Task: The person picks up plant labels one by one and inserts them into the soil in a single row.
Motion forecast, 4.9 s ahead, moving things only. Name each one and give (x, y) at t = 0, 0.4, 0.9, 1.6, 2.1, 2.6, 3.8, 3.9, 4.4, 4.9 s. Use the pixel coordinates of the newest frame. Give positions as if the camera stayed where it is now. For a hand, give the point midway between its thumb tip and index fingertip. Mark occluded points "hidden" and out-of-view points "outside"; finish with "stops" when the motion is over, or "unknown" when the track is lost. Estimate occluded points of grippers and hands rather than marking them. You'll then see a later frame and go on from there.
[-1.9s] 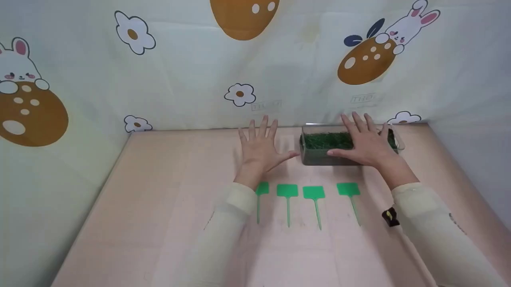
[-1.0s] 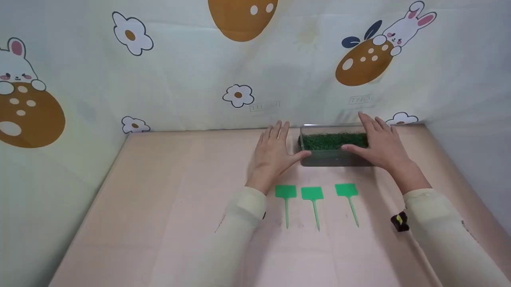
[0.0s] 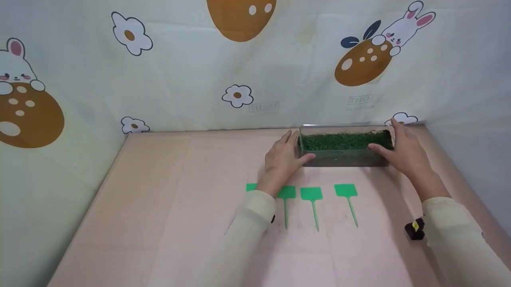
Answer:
clear rectangular planter with green grass: (345, 148) (347, 147) (346, 147) (346, 147) (340, 149) (330, 149) (316, 151) stops
left hand: (303, 145) (300, 144) (299, 146) (300, 147) (295, 149) (285, 149) (269, 151) (268, 152) (269, 150) (280, 152)
right hand: (377, 133) (380, 136) (385, 139) (384, 141) (378, 143) (370, 144) (356, 148) stops

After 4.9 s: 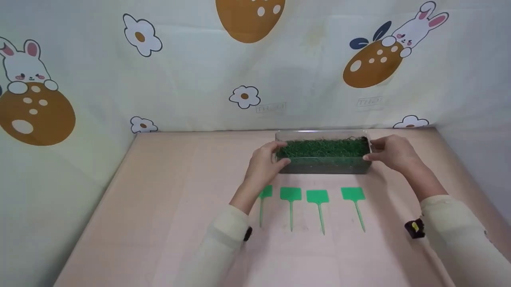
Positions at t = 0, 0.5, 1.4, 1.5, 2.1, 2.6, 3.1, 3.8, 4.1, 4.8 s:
green T-shaped plant label: (354, 199) (354, 199) (354, 199) (354, 199) (357, 223) (363, 202) (365, 196) (347, 164) (342, 150) (355, 130)
left hand: (286, 154) (324, 182) (350, 208) (350, 211) (347, 209) (352, 213) (351, 208) (339, 177) (336, 161) (350, 140)

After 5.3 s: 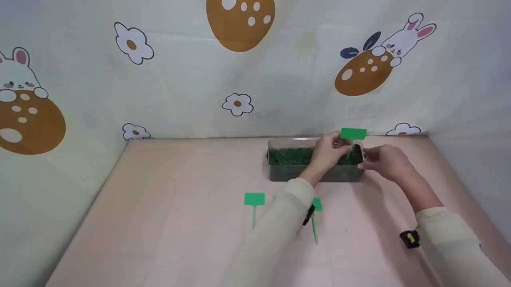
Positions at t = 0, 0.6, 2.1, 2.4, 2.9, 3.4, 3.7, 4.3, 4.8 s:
left hand: (349, 146) (352, 149) (347, 150) (344, 147) (333, 143) (317, 146) (316, 156) (315, 187) (310, 216)

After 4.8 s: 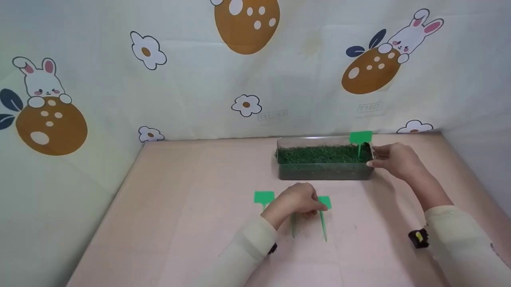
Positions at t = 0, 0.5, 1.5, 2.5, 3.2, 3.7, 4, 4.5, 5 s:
green T-shaped plant label: (323, 206) (322, 207) (329, 205) (336, 168) (330, 150) (329, 142) (333, 139) stops
left hand: (318, 214) (319, 220) (320, 216) (328, 175) (326, 160) (327, 150) (330, 146) stops

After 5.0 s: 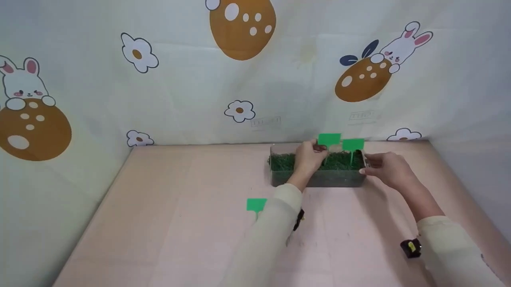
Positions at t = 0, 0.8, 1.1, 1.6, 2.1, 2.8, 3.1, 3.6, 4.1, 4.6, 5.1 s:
left hand: (326, 153) (325, 154) (324, 155) (322, 157) (321, 158) (320, 158) (321, 157) (312, 153) (301, 148) (291, 153) (283, 182)

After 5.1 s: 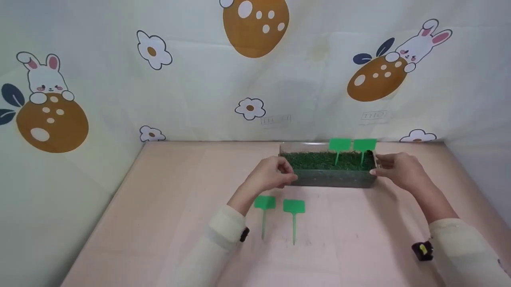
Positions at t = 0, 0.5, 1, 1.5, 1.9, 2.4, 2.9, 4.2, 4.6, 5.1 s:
green T-shaped plant label: (294, 211) (294, 211) (297, 210) (297, 211) (295, 206) (296, 197) (298, 160) (318, 144) stops
left hand: (292, 181) (288, 214) (292, 219) (287, 217) (287, 221) (293, 206) (297, 170) (315, 145) stops

